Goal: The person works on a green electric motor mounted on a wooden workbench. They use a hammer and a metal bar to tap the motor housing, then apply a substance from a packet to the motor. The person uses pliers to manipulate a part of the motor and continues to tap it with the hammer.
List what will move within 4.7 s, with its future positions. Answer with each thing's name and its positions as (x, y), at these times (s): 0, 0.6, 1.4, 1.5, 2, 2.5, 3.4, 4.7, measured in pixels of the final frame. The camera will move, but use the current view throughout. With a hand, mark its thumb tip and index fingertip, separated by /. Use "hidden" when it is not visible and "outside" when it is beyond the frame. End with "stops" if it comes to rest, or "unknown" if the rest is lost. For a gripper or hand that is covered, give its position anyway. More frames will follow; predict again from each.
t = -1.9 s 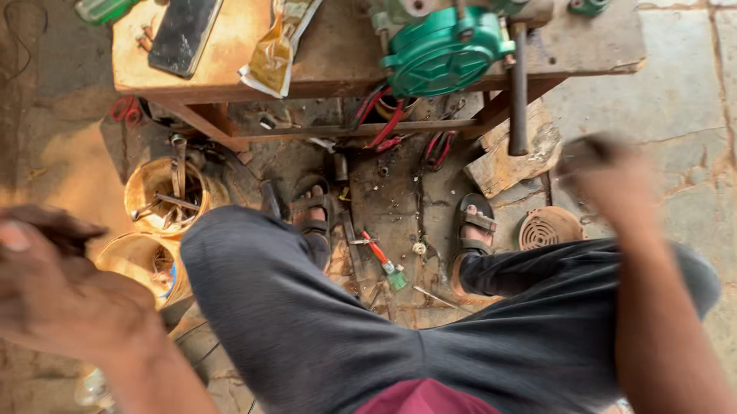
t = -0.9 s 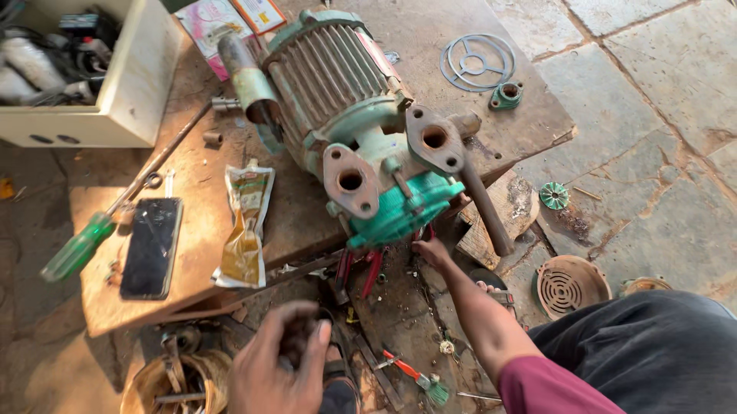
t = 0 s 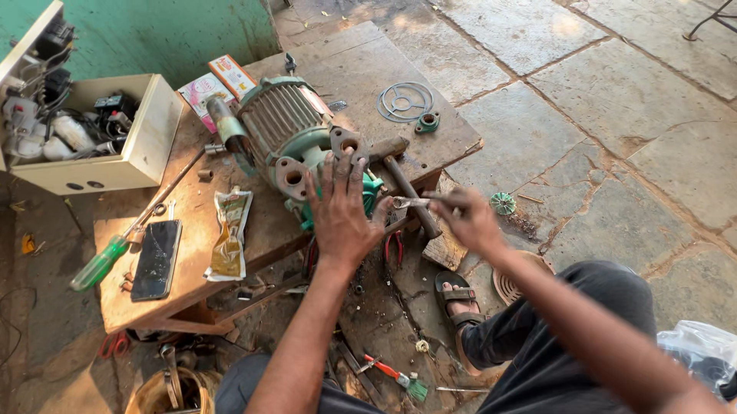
long metal ring spanner: (431, 202) (447, 162) (421, 185) (418, 195) (445, 165) (447, 163) (417, 191) (418, 196)
right hand: (429, 209)/(428, 207) (420, 187)/(415, 181) (416, 191)/(412, 187) (420, 193)/(413, 189) (410, 194)/(412, 186) (415, 194)/(417, 182) (408, 191)/(415, 190) (409, 193)/(414, 191)

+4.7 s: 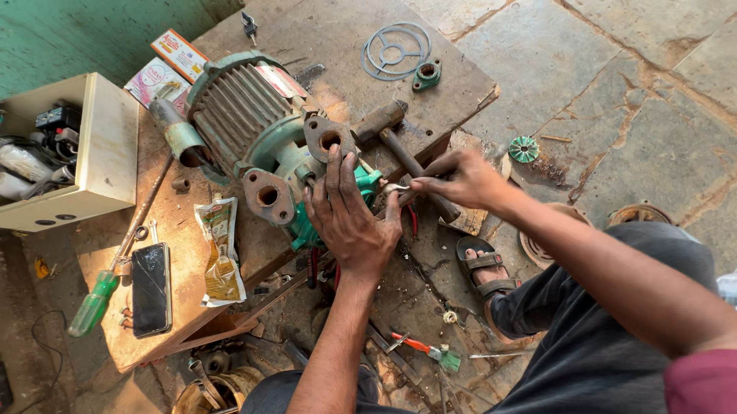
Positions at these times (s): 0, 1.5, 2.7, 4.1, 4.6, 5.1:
long metal ring spanner: (424, 185) (436, 146) (426, 137) (474, 146) (451, 132) (436, 142)
right hand: (412, 185)/(418, 177) (416, 166)/(447, 140) (438, 114)/(425, 125) (457, 143)/(446, 152) (434, 134)/(425, 143) (429, 140)/(422, 151)

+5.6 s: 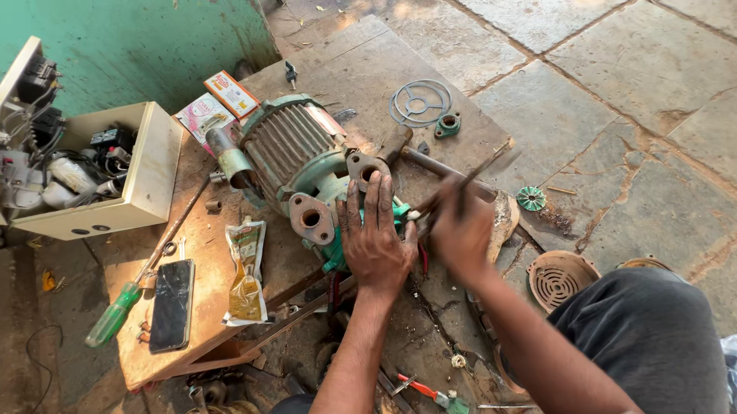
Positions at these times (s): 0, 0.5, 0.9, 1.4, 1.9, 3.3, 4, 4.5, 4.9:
long metal ring spanner: (461, 184) (474, 170) (446, 190) (451, 184) (449, 209) (475, 196) (472, 177) (482, 195) (457, 183)
right hand: (456, 172)/(446, 187) (457, 173)/(447, 187) (444, 192)/(442, 195) (447, 189)/(445, 192) (441, 206)/(439, 210) (483, 169)/(466, 184) (463, 186)/(457, 192) (484, 175)/(466, 188) (447, 182)/(435, 188)

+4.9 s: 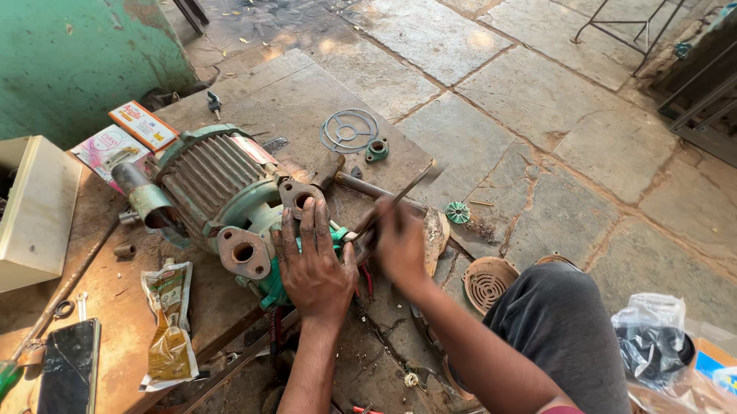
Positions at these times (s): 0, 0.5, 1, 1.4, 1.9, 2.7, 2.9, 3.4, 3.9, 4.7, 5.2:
long metal ring spanner: (391, 201) (366, 239) (381, 215) (411, 194) (392, 206) (377, 227) (396, 191) (400, 182) (394, 192) (398, 197) (385, 205)
right hand: (382, 201)/(372, 208) (373, 225)/(364, 233) (383, 208)/(376, 217) (407, 187)/(395, 200) (405, 175)/(391, 191) (379, 216)/(376, 221) (402, 169)/(392, 186) (386, 179)/(379, 197) (380, 189)/(376, 202) (402, 170)/(391, 191) (400, 172)/(391, 188)

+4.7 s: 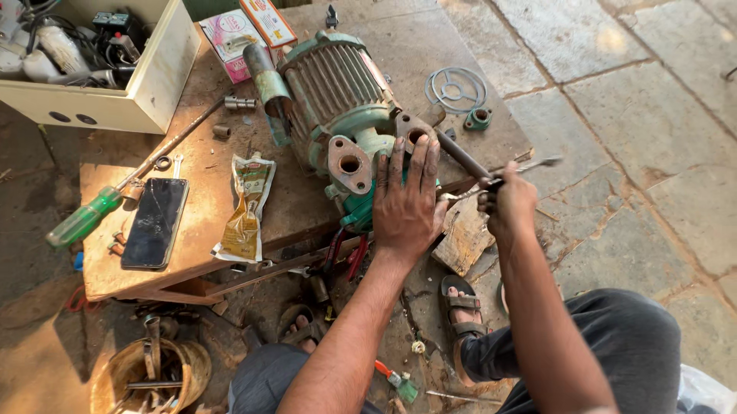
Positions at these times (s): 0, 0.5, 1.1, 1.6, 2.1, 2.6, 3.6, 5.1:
long metal ring spanner: (501, 178) (479, 181) (479, 191) (497, 167) (466, 224) (425, 201) (373, 259) (360, 287)
left hand: (446, 193)/(433, 141) (444, 192)/(433, 141) (444, 190)/(433, 139) (441, 191)/(434, 140) (381, 235)/(370, 192) (346, 234)/(336, 236) (344, 233)/(336, 227) (364, 271)/(350, 276)
right hand: (518, 153)/(496, 169) (509, 155)/(494, 167) (505, 162)/(489, 173) (510, 151)/(488, 165) (460, 216)/(441, 225) (416, 197)/(399, 207) (378, 262)/(383, 255) (344, 299)/(344, 286)

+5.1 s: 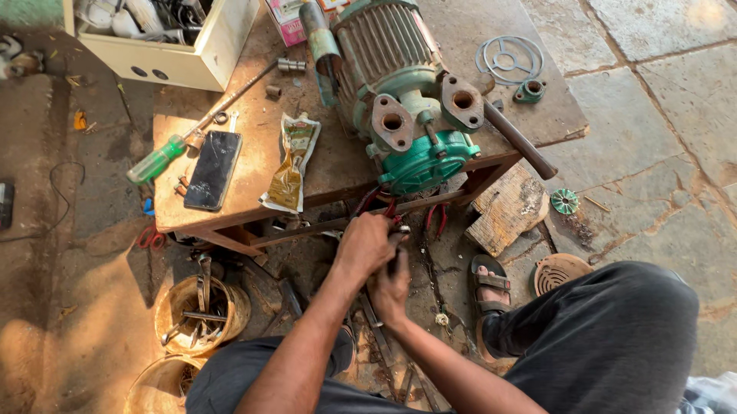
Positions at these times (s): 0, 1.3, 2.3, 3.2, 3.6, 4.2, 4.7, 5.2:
long metal ring spanner: (395, 247) (431, 231) (405, 215) (408, 211) (410, 208) (392, 225) (416, 214) hidden
red-handled pliers: (378, 205) (395, 277) (396, 297) stops
left hand: (400, 230)/(386, 234) (389, 268)/(378, 271) (455, 156)/(447, 140) (447, 114)/(441, 115) (448, 113)/(444, 113) (450, 117)/(447, 116) stops
right hand: (378, 258)/(379, 246) (470, 192)/(472, 192) (396, 217)/(401, 207) (392, 208)/(378, 217) (396, 213)/(400, 209) (395, 220)/(385, 222) (401, 211)/(405, 205) (406, 216)/(405, 209)

